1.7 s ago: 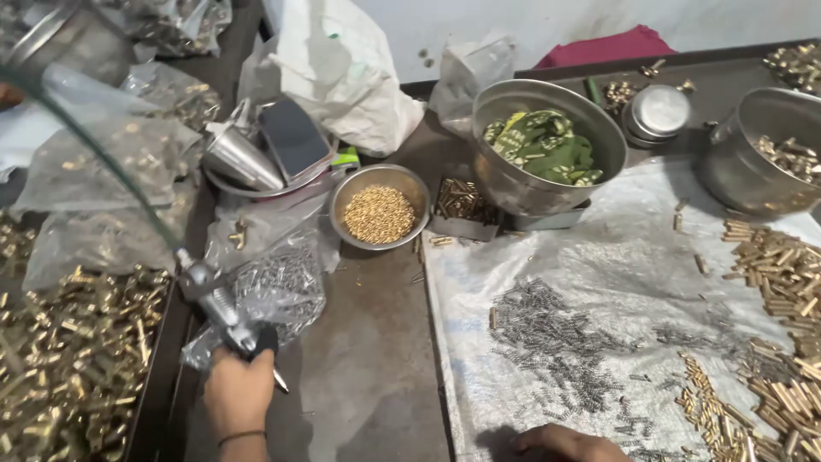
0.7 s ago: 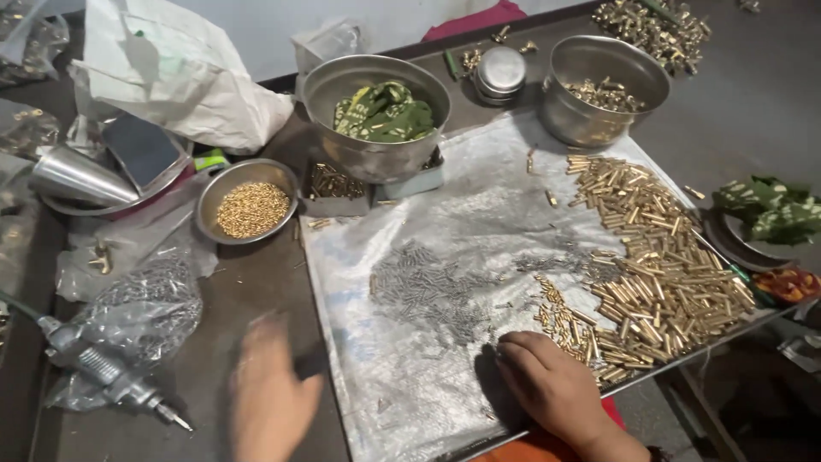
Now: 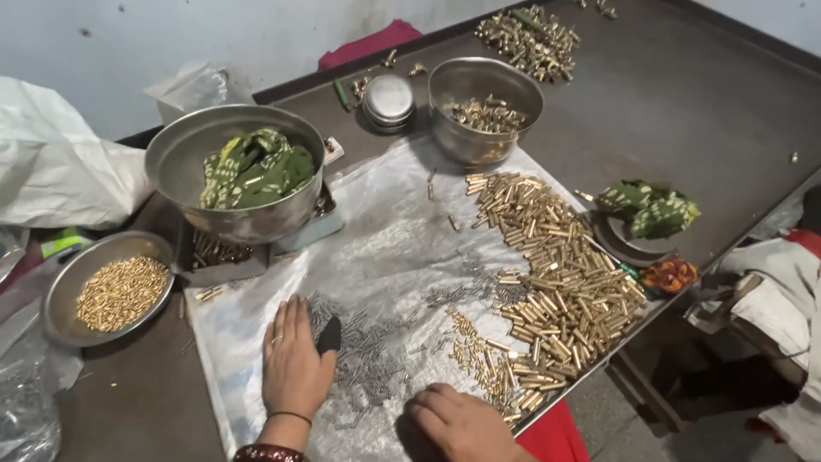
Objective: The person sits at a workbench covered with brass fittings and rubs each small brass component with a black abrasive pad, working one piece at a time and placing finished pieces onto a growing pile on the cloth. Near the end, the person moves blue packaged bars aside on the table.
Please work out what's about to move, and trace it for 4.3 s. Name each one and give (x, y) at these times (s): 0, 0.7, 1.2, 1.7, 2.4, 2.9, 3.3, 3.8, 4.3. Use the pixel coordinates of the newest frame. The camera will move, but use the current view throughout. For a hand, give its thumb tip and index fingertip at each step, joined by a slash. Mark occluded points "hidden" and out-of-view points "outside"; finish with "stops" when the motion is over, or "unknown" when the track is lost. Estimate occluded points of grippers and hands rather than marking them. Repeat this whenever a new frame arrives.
deep steel bowl: (482, 110) (482, 110) (482, 110) (482, 110) (482, 110) (484, 109) (451, 162) (457, 168) (421, 196)
heap of brass fittings: (485, 115) (485, 115) (485, 115) (485, 115) (485, 115) (483, 119) (444, 195) (447, 246) (428, 278)
pile of small steel springs: (357, 349) (354, 346) (417, 338) hidden hidden (391, 310) stops
left hand: (329, 349)/(300, 295) (310, 344)/(291, 286) (395, 366)/(394, 306) unknown
right hand: (427, 433)/(414, 404) (428, 416)/(426, 396) (449, 418)/(438, 408) (437, 417)/(432, 419) (423, 297)/(429, 255) (433, 155)/(443, 114) (398, 261)/(397, 223) (500, 162)/(504, 141) (474, 177)/(456, 133)

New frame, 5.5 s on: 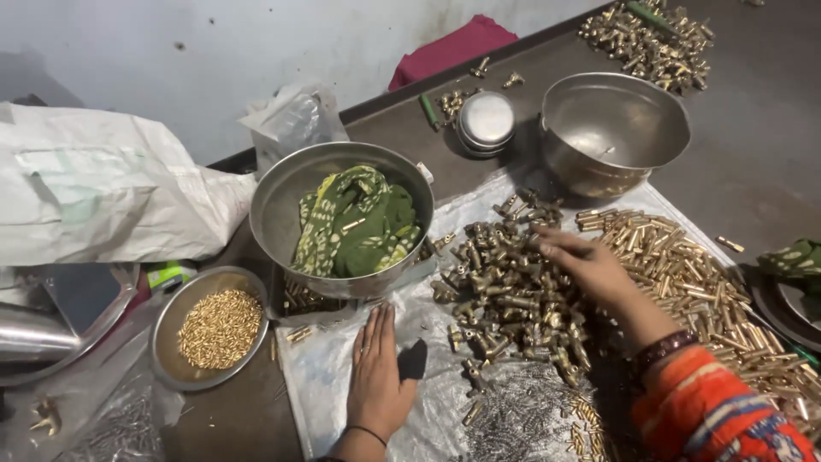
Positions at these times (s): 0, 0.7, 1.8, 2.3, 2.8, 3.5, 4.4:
heap of brass fittings: (513, 293) (454, 336) (449, 392) (445, 376) (451, 376) (455, 370) (459, 374)
left hand: (408, 367)/(386, 308) (390, 349)/(368, 311) (383, 346)/(360, 307) (383, 346)/(365, 309) (385, 347)/(367, 311) (366, 353)/(358, 313) (383, 359)/(357, 330)
right hand: (540, 255)/(534, 242) (515, 205)/(530, 185) (451, 354)/(432, 317) (514, 373)/(505, 329) (520, 352)/(513, 317) outside outside

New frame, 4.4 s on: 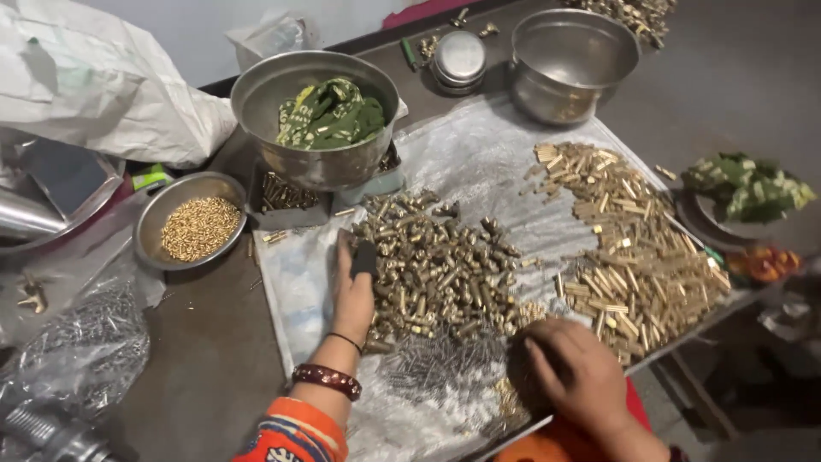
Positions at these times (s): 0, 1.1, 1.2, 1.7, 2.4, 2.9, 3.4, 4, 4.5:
flanged brass fitting: hidden hidden hidden hidden hidden hidden (409, 388) (404, 371) (432, 389)
left hand: (363, 248)/(341, 230) (358, 408)/(343, 349) (378, 412)/(379, 362) (467, 370)/(486, 284) (425, 411)/(441, 367) (437, 437)/(448, 382) (420, 401)/(420, 368) (424, 389)/(429, 367) (422, 416)/(443, 376)
right hand: (531, 347)/(533, 329) (538, 328)/(548, 311) (538, 330)/(549, 311) (543, 333)/(551, 310) (525, 304)/(524, 283) (528, 302)/(531, 290) (431, 399)/(436, 383) (617, 297)/(619, 286) (556, 289)/(552, 276)

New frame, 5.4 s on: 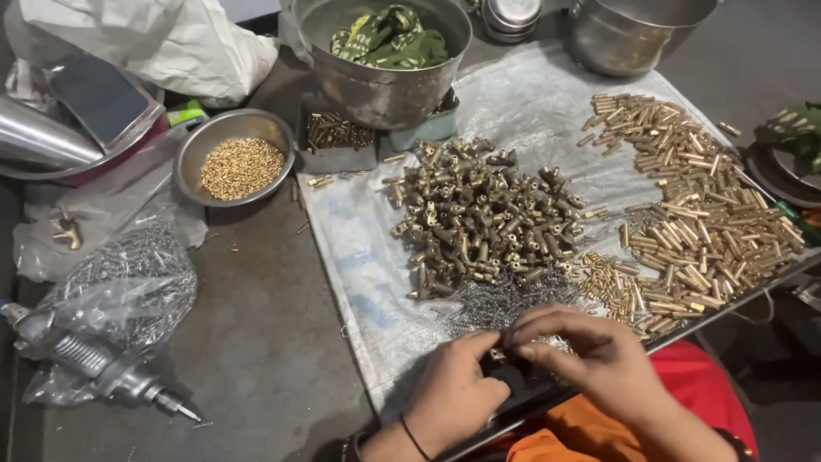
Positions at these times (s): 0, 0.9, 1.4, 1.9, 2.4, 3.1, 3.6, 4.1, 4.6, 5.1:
flanged brass fitting: (500, 352) (497, 349) (507, 352) (517, 368) (496, 366) (487, 352) (491, 368) (496, 371) (487, 361) hidden
left hand: (499, 381)/(513, 352) (513, 366)/(526, 346) (510, 382)/(525, 355) (525, 394)/(532, 384) (491, 355)/(513, 361) (480, 317)/(502, 360) (484, 336)/(498, 359) (488, 347)/(503, 363) (490, 332)/(497, 358) (487, 348)/(509, 334)
right hand: (532, 351)/(524, 341) (623, 279)/(621, 268) (581, 312)/(578, 286) (539, 357)/(535, 345) (545, 390)/(533, 374) (536, 362)/(537, 343) (514, 370)/(507, 353) (517, 378)/(512, 362) (568, 259)/(575, 228) (591, 253)/(598, 231)

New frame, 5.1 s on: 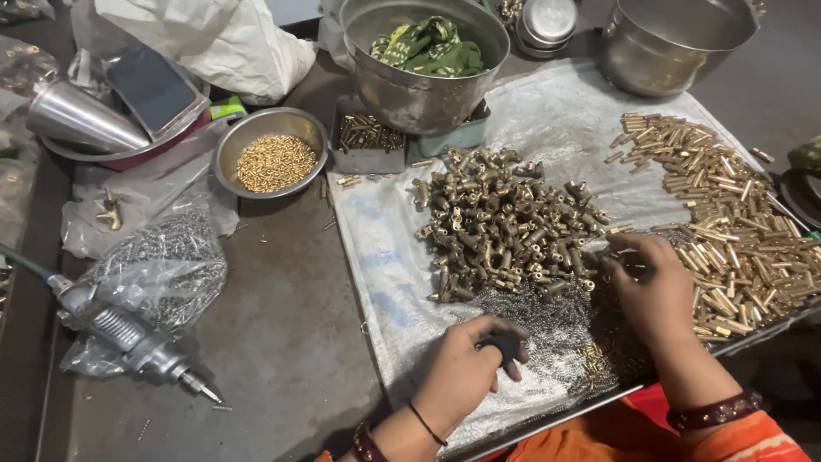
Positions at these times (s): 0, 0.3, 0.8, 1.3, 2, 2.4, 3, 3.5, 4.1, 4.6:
flanged brass fitting: hidden (579, 273) (488, 337) (510, 327) (514, 351) (510, 347) (514, 345) (516, 346) stops
left hand: (498, 348)/(521, 336) (506, 365)/(514, 317) (511, 360)/(510, 334) (509, 363)/(514, 328) (519, 379)/(531, 350) (515, 374)/(523, 350) (517, 373)/(522, 338) (516, 374)/(516, 345) (512, 376)/(523, 333) (521, 379)/(528, 355)
right hand: (606, 263)/(615, 242) (594, 286)/(601, 262) (613, 313)/(609, 294) (598, 314)/(591, 293) (566, 360)/(560, 344) (553, 371)/(546, 350) (559, 360)/(553, 344) (556, 362)/(541, 347) (564, 353)/(561, 332) (605, 328)/(591, 298)

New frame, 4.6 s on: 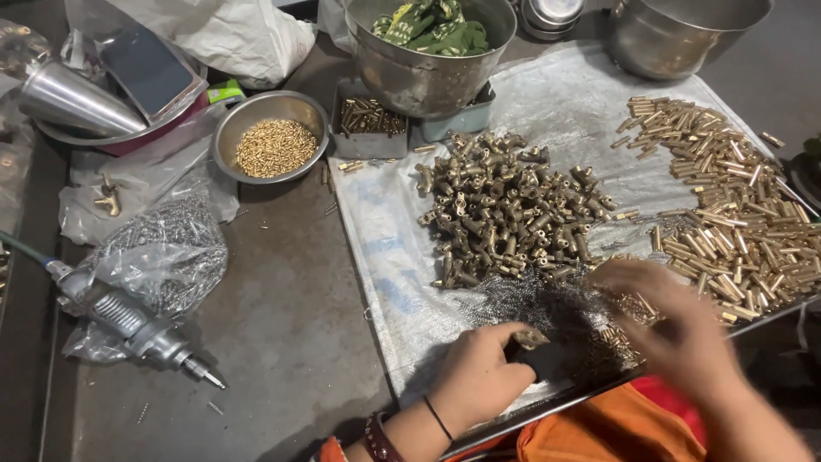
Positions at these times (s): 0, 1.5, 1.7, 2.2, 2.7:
flanged brass fitting: (527, 339) hidden hidden (504, 335) (501, 352)
left hand: (529, 368)/(536, 344) (533, 349)/(542, 358) (518, 342)/(535, 347) (502, 307)/(523, 350) (498, 312)/(518, 337)
right hand: (615, 317)/(601, 286) (561, 348)/(550, 324) (647, 256)/(643, 243) (634, 267)/(632, 257) (529, 354)/(524, 332)

